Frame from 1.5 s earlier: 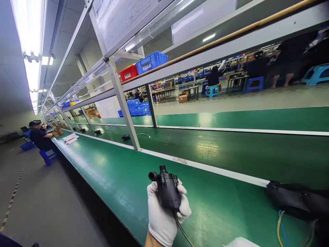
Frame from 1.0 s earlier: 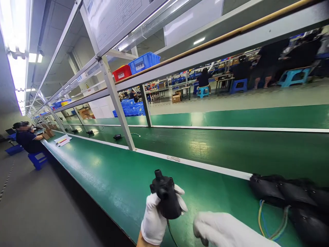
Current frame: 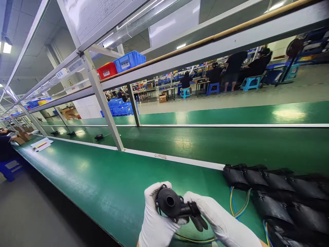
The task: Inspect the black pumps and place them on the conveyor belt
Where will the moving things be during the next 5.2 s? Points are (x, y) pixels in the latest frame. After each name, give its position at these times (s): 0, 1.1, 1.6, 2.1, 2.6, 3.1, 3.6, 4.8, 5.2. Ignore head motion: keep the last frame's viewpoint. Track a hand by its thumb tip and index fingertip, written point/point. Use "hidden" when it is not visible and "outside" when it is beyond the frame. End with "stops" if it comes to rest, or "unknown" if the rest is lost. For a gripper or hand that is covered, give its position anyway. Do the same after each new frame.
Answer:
black pump with wires: (171, 204) (173, 158) (140, 118) (118, 126) (105, 131) stops
black pump with wires: (235, 176) (235, 176) (235, 176) (235, 176) (237, 175) (197, 171) (175, 173) (151, 169) (138, 165)
left hand: (183, 218)/(161, 186) (145, 175)/(147, 172) (153, 180)/(146, 168) unknown
right hand: (192, 199)/(196, 221) (187, 159)/(194, 173) (162, 128)/(166, 133) unknown

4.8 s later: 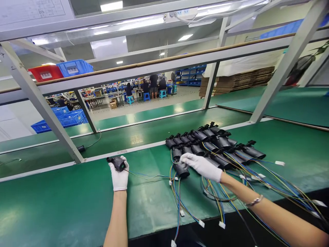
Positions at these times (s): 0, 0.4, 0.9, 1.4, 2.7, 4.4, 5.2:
black pump with wires: (118, 163) (105, 164) (116, 148) (129, 147) (141, 143) (78, 128) (78, 128)
black pump with wires: (170, 143) (170, 143) (170, 143) (170, 143) (170, 143) hidden (135, 133)
left hand: (110, 163)/(117, 156) (95, 165)/(103, 156) (109, 147)/(116, 143) (123, 146)/(136, 145) (121, 157)/(122, 151) (141, 164)/(138, 160) (127, 142)/(148, 143)
right hand: (180, 162)/(176, 169) (186, 177)/(178, 179) (132, 176)/(131, 176) (146, 171)/(151, 176) (150, 146)/(151, 155) unknown

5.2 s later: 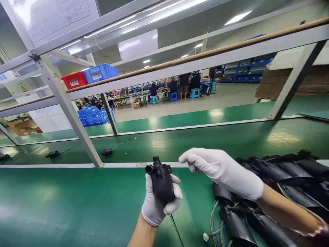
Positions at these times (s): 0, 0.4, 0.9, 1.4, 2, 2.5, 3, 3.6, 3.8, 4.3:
black pump with wires: (161, 182) (162, 185) (171, 181) (176, 189) (162, 126) (147, 143) (149, 149) stops
black pump with wires: (236, 226) (236, 226) (236, 226) (236, 226) (236, 226) (236, 226) (236, 226) (222, 217) (202, 207) (188, 203)
left hand: (147, 172)/(178, 181) (147, 180)/(178, 186) (188, 208)/(164, 176) (154, 183)/(148, 168) (143, 183)/(134, 174) (149, 191)/(144, 181) (174, 200)/(171, 190) unknown
right hand: (187, 155)/(182, 164) (190, 168)/(186, 180) (196, 188)/(195, 203) (197, 200)/(190, 202) (174, 129)/(174, 135) (152, 150)/(154, 148) (228, 185)/(226, 181) (215, 198)/(214, 196) (203, 176)/(198, 182) (214, 186)/(207, 202)

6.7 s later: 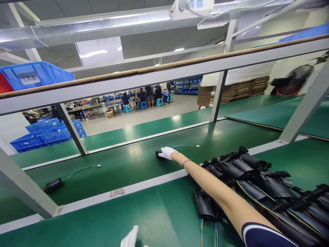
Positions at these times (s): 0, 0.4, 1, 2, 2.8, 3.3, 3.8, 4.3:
black pump with wires: (161, 154) (113, 175) stops
black pump with wires: (204, 205) (205, 205) outside outside (200, 238) (197, 122) (199, 146) (198, 150)
right hand: (158, 154)/(160, 152) (202, 196)/(206, 194) (185, 246)/(175, 238) outside (217, 212)/(215, 246) (198, 123)/(199, 126) (194, 145)/(195, 143) (194, 171)/(193, 168)

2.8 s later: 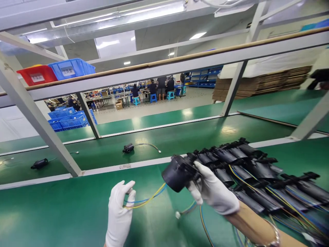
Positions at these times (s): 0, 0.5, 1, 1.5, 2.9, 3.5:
black pump with wires: (180, 173) (196, 110) (201, 134) (199, 137) stops
black pump with wires: (196, 160) (196, 160) (196, 160) (195, 158) (155, 199) (157, 198)
right hand: (194, 162)/(191, 184) (199, 111)/(200, 114) (197, 134)/(199, 133) (193, 154)/(192, 152) (172, 192)/(174, 204) (172, 187)/(174, 202)

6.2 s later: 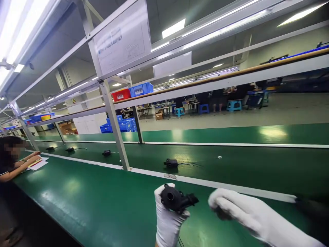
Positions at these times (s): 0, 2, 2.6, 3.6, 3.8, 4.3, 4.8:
black pump with wires: (175, 199) (223, 163) stops
black pump with wires: hidden outside (228, 207) (236, 218) (234, 216) (233, 213) (231, 212)
left hand: (190, 210)/(167, 187) (213, 214)/(212, 210) (202, 188)/(250, 212) (261, 241)/(218, 195) (256, 228)/(226, 200) (262, 240)/(219, 196) (252, 228)/(215, 196)

